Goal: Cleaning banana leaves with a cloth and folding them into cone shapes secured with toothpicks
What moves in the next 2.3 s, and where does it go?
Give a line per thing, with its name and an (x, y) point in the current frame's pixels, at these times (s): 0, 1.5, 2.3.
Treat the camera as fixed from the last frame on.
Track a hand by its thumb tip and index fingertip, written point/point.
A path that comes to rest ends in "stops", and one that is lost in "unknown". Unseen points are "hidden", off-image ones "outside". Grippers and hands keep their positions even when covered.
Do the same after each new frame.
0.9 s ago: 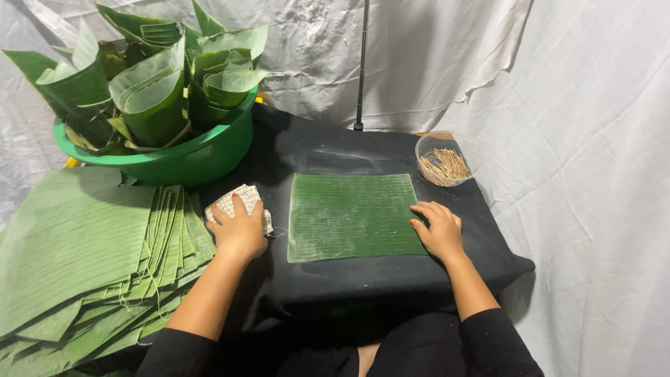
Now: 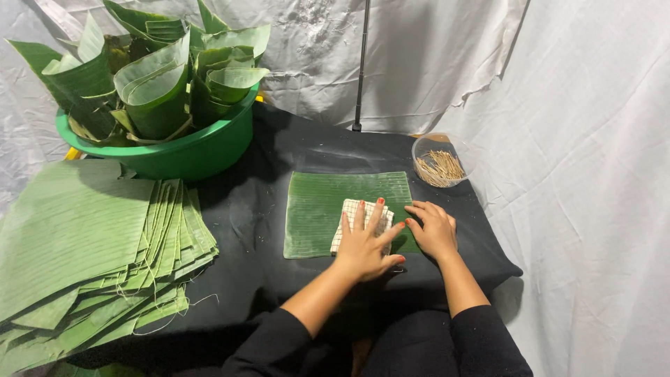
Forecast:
white checkered cloth: (362, 226) (307, 194) (312, 185)
left hand: (407, 258)/(400, 225) (327, 203)/(325, 189) (335, 191)/(331, 179)

